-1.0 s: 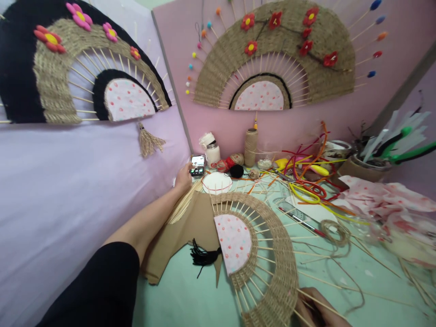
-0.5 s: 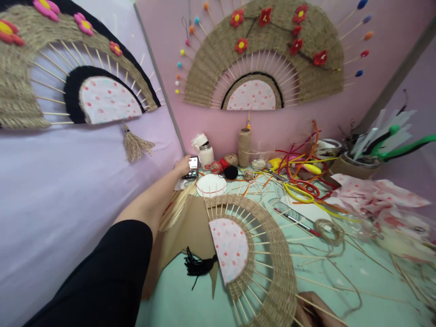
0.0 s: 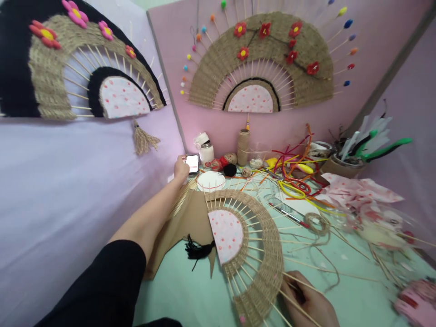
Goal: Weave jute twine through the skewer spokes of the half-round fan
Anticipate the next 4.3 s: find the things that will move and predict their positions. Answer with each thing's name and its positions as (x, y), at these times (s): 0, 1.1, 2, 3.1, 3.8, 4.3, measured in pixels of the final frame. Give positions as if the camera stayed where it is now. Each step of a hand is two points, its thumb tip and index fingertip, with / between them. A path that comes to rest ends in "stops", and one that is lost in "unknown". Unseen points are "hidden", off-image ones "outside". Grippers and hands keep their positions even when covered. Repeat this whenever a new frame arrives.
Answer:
half-round woven jute fan with skewer spokes: (245, 242) (250, 228) (245, 213) (226, 196) (223, 195) (221, 196)
length of jute twine: hidden (320, 244) (322, 259) (326, 259) (330, 262) (289, 242)
smartphone: (192, 163) (184, 173) stops
left hand: (186, 166)/(187, 156) (217, 213)/(210, 202) (227, 224)/(229, 215) (206, 206)/(216, 199) (203, 204)/(211, 196) (202, 204)/(207, 195)

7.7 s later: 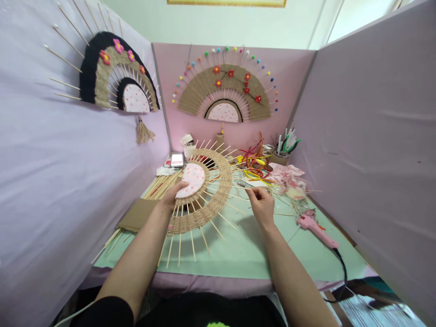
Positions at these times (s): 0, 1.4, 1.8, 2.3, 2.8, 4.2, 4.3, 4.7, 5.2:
half-round woven jute fan with skewer spokes: (204, 188) (209, 193) (207, 193) (209, 197) (216, 204) (213, 210) (213, 210) (217, 216) (217, 217)
length of jute twine: (246, 191) (248, 191) (256, 187) (259, 186) (255, 189) (264, 185) (264, 185) (253, 194) (254, 190)
left hand: (189, 185)/(195, 180) (194, 190)/(201, 187) (193, 189)/(201, 186) (194, 192)/(203, 189) (202, 200)/(209, 197) (206, 192)/(209, 188) (205, 193)/(209, 187) (209, 197)/(213, 192) (209, 198)/(214, 193)
right hand: (248, 188)/(250, 195) (247, 188)/(249, 195) (257, 186)/(256, 188) (260, 184)/(259, 187) (251, 186)/(251, 191) (265, 184)/(263, 185) (265, 184)/(263, 185) (249, 191)/(248, 194) (253, 186)/(252, 191)

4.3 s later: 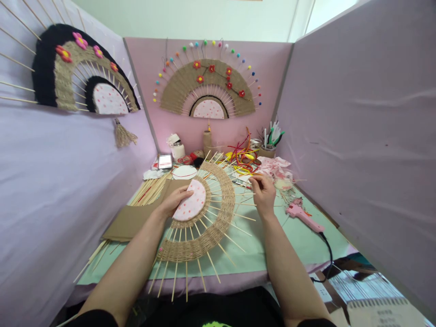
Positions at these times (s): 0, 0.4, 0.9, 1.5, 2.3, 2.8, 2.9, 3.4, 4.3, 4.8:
half-round woven jute fan with skewer spokes: (204, 210) (208, 216) (207, 216) (209, 219) (202, 212) (201, 211) (203, 214) (204, 216) stops
length of jute twine: (251, 180) (241, 189) (243, 185) (254, 187) (246, 189) (244, 187) (243, 190) stops
left hand: (194, 193)/(198, 188) (198, 197)/(202, 191) (198, 198)/(203, 192) (199, 201)/(205, 196) (187, 194)/(195, 185) (185, 195)/(194, 186) (186, 195)/(195, 187) (190, 198)/(198, 190) stops
right hand: (251, 179)/(250, 180) (237, 187)/(237, 191) (241, 182)/(241, 186) (258, 176)/(256, 175) (223, 160)/(225, 164) (221, 153)/(222, 156) (224, 150)/(225, 153) (231, 148)/(231, 149) (218, 160)/(221, 162) (216, 161)/(219, 164)

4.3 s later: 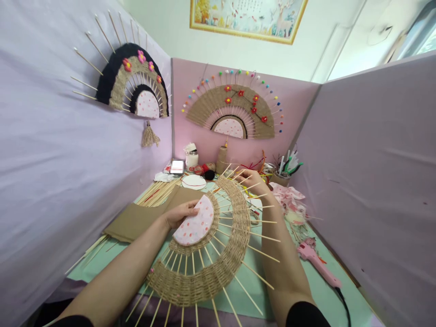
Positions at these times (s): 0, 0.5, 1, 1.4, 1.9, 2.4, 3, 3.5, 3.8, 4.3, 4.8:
half-round woven jute fan with skewer spokes: (211, 236) (210, 236) (210, 236) (211, 239) (212, 243) (215, 248) (218, 252) (216, 242) stops
length of jute twine: (254, 216) (254, 215) (254, 215) (250, 192) (248, 189) (243, 186) (237, 184) (239, 183) (237, 184) (236, 186) (229, 187)
left hand: (198, 212)/(208, 205) (198, 212)/(208, 203) (197, 211)/(207, 202) (198, 215)/(209, 206) (200, 217)/(210, 209) (202, 222)/(213, 215) (206, 228)/(216, 222) (205, 219)/(214, 211) (207, 215)/(214, 207) (210, 214)/(213, 209) (215, 196)/(216, 196)
right hand: (234, 177)/(235, 179) (231, 178)/(233, 182) (242, 173)/(241, 175) (245, 167)/(245, 170) (242, 168)/(241, 170) unknown

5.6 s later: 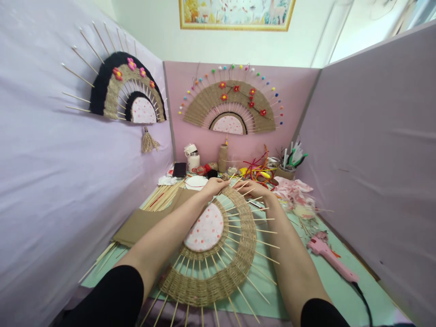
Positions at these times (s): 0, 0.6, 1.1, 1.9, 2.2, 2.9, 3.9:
half-round woven jute fan with skewer spokes: (219, 242) (218, 242) (216, 243) (205, 239) (205, 243) stops
length of jute twine: (233, 186) (238, 185) (241, 185) (246, 210) (242, 210) (244, 204) (248, 204)
left hand: (233, 181)/(227, 188) (231, 181)/(228, 183) (229, 182)/(226, 183) (211, 176)/(217, 175) (211, 181)/(218, 181) (211, 184)/(214, 181) (212, 186)/(215, 183)
right hand: (236, 190)/(233, 190) (242, 187)/(240, 187) (245, 178)/(246, 180) (241, 175)/(232, 187) (243, 179)/(230, 194) (245, 182)/(241, 189) (244, 184)/(244, 186)

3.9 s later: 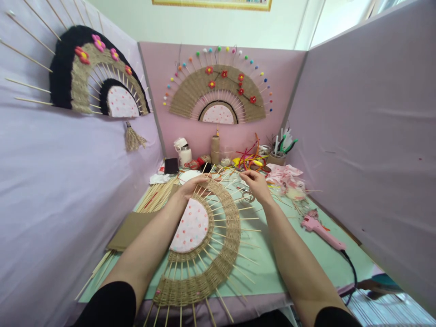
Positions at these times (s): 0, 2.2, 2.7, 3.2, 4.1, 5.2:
half-round woven jute fan with skewer spokes: (206, 238) (195, 233) (195, 233) (198, 226) (204, 213) (209, 207)
length of jute twine: (246, 193) (239, 201) (230, 203) (229, 200) (247, 202) (248, 213)
left hand: (209, 180)/(211, 177) (180, 170)/(186, 168) (179, 171)/(185, 168) unknown
right hand: (241, 175)/(240, 177) (236, 179)/(229, 184) (224, 194)/(219, 203) (222, 190)/(222, 200) (248, 172)/(238, 183) (253, 168)/(237, 184)

